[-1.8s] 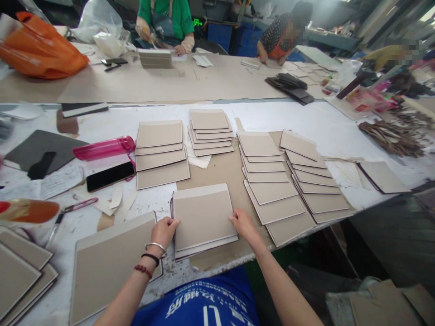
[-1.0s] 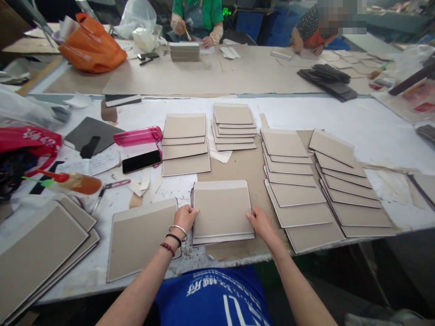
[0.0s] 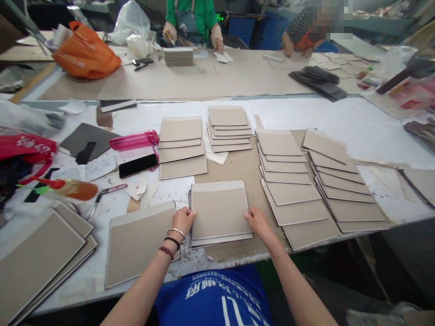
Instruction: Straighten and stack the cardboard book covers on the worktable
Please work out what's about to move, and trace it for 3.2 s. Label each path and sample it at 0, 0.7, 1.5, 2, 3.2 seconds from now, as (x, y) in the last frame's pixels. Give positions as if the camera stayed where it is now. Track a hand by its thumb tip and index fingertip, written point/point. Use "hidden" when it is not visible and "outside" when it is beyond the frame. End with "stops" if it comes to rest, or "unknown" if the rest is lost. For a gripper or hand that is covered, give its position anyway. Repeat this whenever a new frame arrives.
left hand: (194, 213)/(192, 219) (194, 213)/(193, 206) (212, 224)/(214, 208) (210, 225)/(214, 206) (191, 215)/(188, 209)
right hand: (246, 215)/(248, 218) (246, 216)/(247, 216) (246, 215)/(249, 215) (223, 207)/(223, 191) (244, 198)/(246, 192)

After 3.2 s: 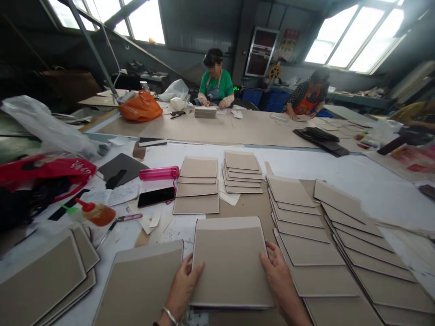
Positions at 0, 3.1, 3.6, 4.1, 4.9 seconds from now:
beige cardboard book cover with pale border: (230, 264) hidden hidden (204, 171) (204, 171)
plain brown cardboard sheet: hidden hidden hidden outside (244, 287)

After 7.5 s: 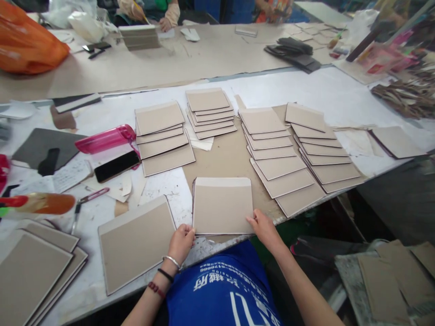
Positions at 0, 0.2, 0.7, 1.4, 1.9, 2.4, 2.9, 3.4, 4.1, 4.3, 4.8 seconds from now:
left hand: (196, 229)/(193, 233) (195, 229)/(192, 233) (192, 228)/(197, 216) (189, 229)/(207, 223) (199, 232)/(207, 223) (200, 233)/(207, 223) (200, 233)/(207, 223) (200, 233)/(207, 222) (186, 225)/(203, 216) (194, 226)/(203, 216) (203, 229)/(205, 218)

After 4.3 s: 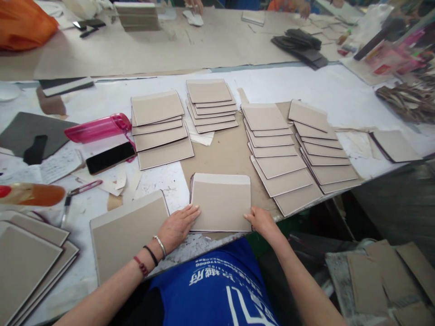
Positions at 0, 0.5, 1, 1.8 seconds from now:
left hand: (191, 222)/(200, 213) (200, 226)/(202, 215) (199, 226)/(205, 215) (218, 205)/(217, 188)
right hand: (247, 215)/(249, 217) (246, 216)/(249, 216) (240, 204)/(244, 201) (224, 208)/(224, 190)

